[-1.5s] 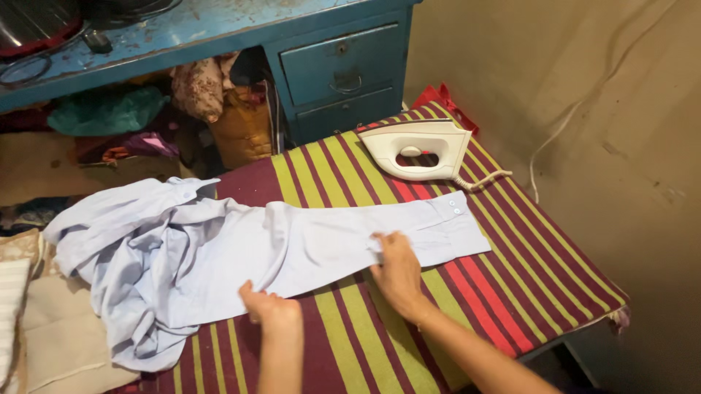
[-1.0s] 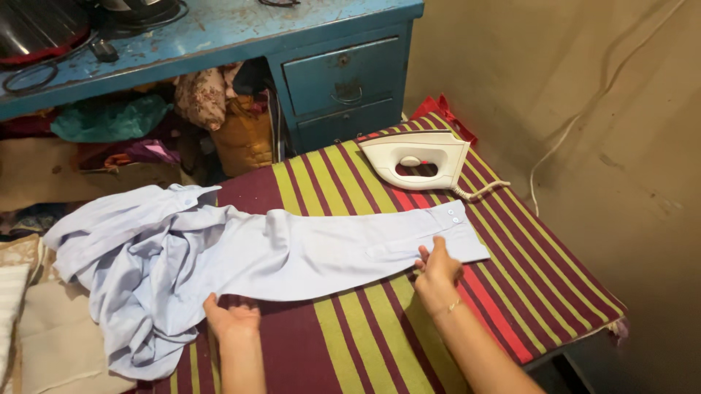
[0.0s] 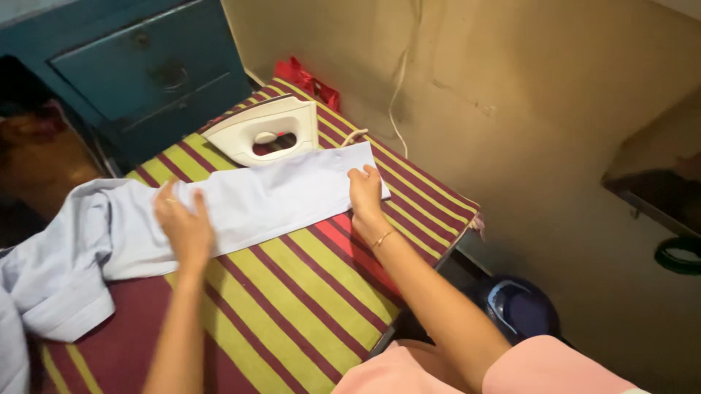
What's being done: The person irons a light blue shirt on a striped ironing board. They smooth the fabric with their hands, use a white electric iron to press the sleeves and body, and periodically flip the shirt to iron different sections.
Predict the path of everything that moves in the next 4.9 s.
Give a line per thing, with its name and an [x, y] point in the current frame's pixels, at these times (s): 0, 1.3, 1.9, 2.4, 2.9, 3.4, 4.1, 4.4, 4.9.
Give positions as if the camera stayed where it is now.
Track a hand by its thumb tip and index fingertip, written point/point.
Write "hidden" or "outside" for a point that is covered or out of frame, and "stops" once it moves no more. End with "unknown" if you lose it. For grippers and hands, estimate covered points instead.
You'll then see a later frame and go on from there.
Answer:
light blue shirt: [137, 235] [86, 259] [103, 261] [111, 249] [121, 251] [86, 279] [60, 272] [51, 286] [31, 296]
white electric iron: [268, 131] [268, 131] [264, 128] [372, 195] [336, 179] [309, 202] [244, 206] [214, 216] [175, 234]
left hand: [198, 191]/[172, 179] [314, 242]/[310, 233] [272, 216]/[249, 198] [265, 201]/[247, 181] [246, 197]/[220, 178] [162, 211]/[124, 210] [63, 225]/[60, 213] [97, 234]/[97, 223] [50, 226]/[55, 208]
right hand: [355, 172]/[362, 170] [323, 191]/[324, 178] [271, 164]/[268, 155] [348, 202]/[362, 170] [303, 175]/[331, 160] [272, 208]/[300, 185] [210, 221]/[241, 190] [175, 238]/[203, 204] [131, 256]/[159, 222]

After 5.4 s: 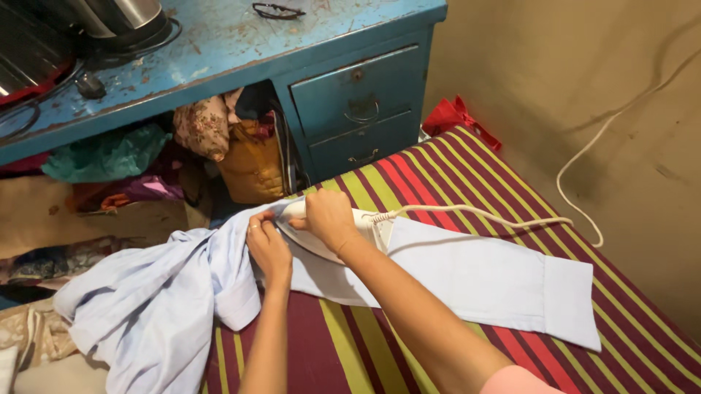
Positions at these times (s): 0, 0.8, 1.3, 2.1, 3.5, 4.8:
light blue shirt: [241, 279] [257, 267] [292, 264] [252, 261] [229, 278] [238, 269]
white electric iron: [334, 230] [403, 221] [475, 182] [485, 194] stops
left hand: [265, 222]/[271, 215] [336, 234]/[316, 217] [370, 247]/[343, 224] [244, 237]/[236, 221] [286, 287]/[254, 257] [295, 261]/[286, 250]
right hand: [290, 226]/[318, 215] [358, 198]/[385, 196] [435, 217]/[448, 206] [425, 232]/[431, 222] [381, 185]/[371, 190] [333, 253]/[327, 259]

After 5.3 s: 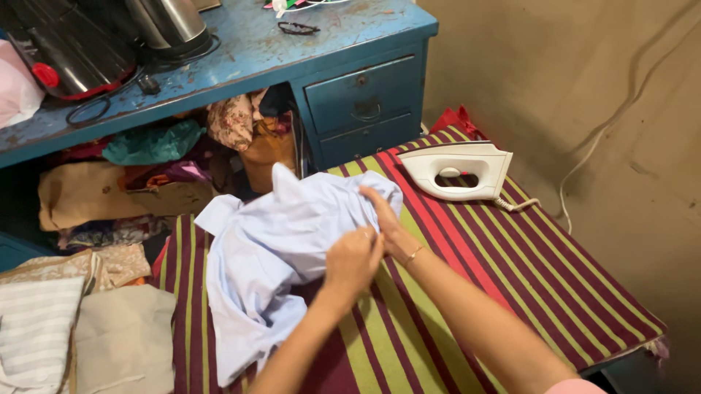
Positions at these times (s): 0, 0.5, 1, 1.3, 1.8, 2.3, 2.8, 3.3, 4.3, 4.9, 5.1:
light blue shirt: [285, 241] [263, 237] [262, 236] [301, 239] [307, 256] [281, 253] [274, 219] [250, 250] [240, 256] [251, 262] [250, 264]
left hand: [381, 238]/[371, 240] [271, 201]/[283, 208] [314, 223]/[308, 219] [290, 145]/[309, 145] [226, 201]/[232, 194] [308, 232]/[324, 220] [284, 230]/[283, 225] [312, 250]/[289, 237] [250, 254]/[261, 241] [291, 276]/[281, 287] [346, 262]/[341, 260]
right hand: [364, 187]/[350, 196] [386, 186]/[376, 196] [342, 245]/[347, 251] [329, 234]/[335, 215] [390, 174]/[381, 185] [391, 207]/[376, 219] [392, 154]/[374, 147] [387, 199]/[387, 210] [386, 220]/[382, 206] [397, 261]/[406, 250] [375, 263]/[380, 257]

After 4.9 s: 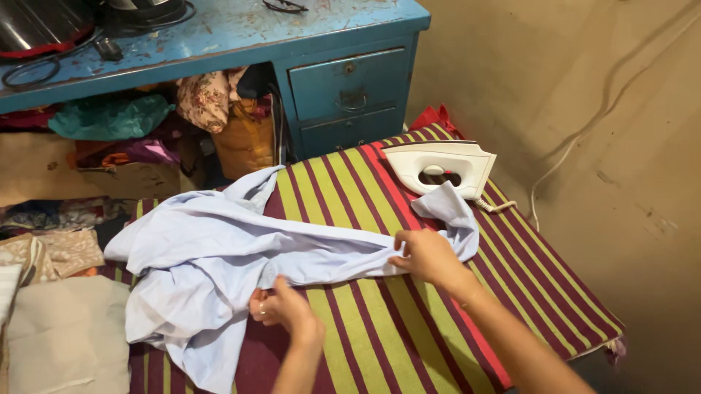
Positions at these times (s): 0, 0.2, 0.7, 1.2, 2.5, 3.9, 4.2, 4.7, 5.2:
light blue shirt: [235, 257] [235, 259] [233, 254] [239, 248] [248, 244] [243, 238] [242, 244] [248, 242] [241, 244]
white electric iron: [441, 169] [441, 169] [441, 169] [441, 169] [441, 169] [415, 227] [428, 259] stops
left hand: [277, 272]/[266, 282] [336, 260]/[331, 257] [317, 237]/[294, 215] [302, 242]/[307, 229] [376, 262]/[382, 256] [384, 252]/[379, 247] [369, 242]/[363, 233] [355, 238]/[352, 226] [348, 238]/[344, 227]
right hand: [389, 260]/[398, 249] [366, 262]/[371, 255] [414, 232]/[425, 227] [435, 200]/[440, 185] [395, 188]/[404, 175] [387, 202]/[415, 199] [400, 234]/[429, 234] [391, 232]/[419, 231] [394, 248]/[423, 240]

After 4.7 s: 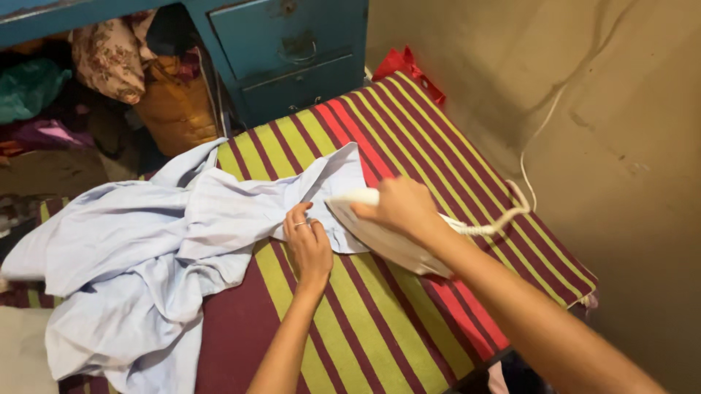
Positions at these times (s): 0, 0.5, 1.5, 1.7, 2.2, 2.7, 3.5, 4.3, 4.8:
white electric iron: [390, 232] [391, 235] [404, 215] [392, 205] [385, 197] [369, 170] [368, 193] [361, 193] [374, 218]
left hand: [313, 219]/[309, 205] [304, 220]/[299, 207] [321, 220]/[316, 209] [332, 219]/[324, 203] [308, 174]/[310, 153] [336, 198]/[327, 192] [335, 220]/[321, 212] [308, 213]/[303, 204] [307, 214]/[299, 205]
right hand: [353, 210]/[385, 203] [357, 228]/[390, 213] [371, 198]/[402, 188] [358, 179]/[388, 172] [358, 185]/[383, 172] [339, 146]/[364, 138] [338, 165]/[363, 162] [326, 175]/[354, 168] [341, 193]/[370, 187]

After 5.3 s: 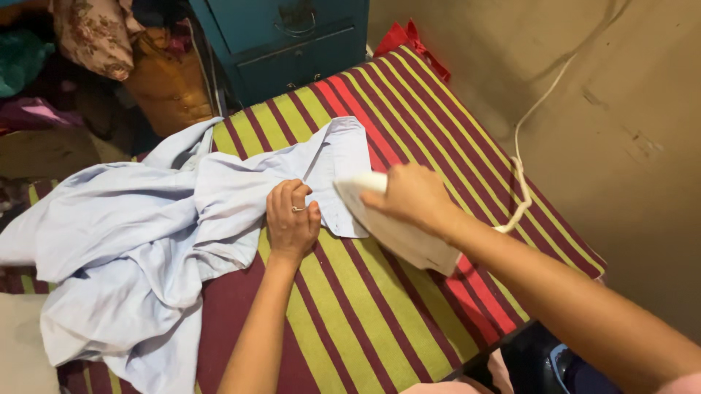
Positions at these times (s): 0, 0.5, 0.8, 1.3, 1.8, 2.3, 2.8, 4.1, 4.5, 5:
light blue shirt: [175, 230] [178, 226] [182, 229] [172, 238] [163, 242] [169, 242] [173, 239] [181, 233] [175, 234] [175, 231]
white electric iron: [396, 222] [374, 173] [380, 173] [424, 122] [435, 136] [435, 136] [428, 138] [358, 187] [381, 216] [363, 177]
left hand: [315, 201]/[307, 190] [332, 201]/[328, 190] [335, 200]/[326, 185] [341, 226]/[339, 209] [306, 152]/[299, 139] [360, 221]/[346, 187] [303, 175]/[287, 161] [281, 147]/[287, 152] [297, 153]/[290, 158] [301, 145]/[291, 159]
right hand: [365, 202]/[393, 194] [348, 133]/[369, 132] [350, 131]/[374, 130] [393, 155]/[401, 150] [348, 217]/[357, 196] [392, 181]/[400, 176] [392, 176]/[408, 163] [310, 154]/[337, 155] [342, 184]/[374, 189] [327, 149]/[357, 145]

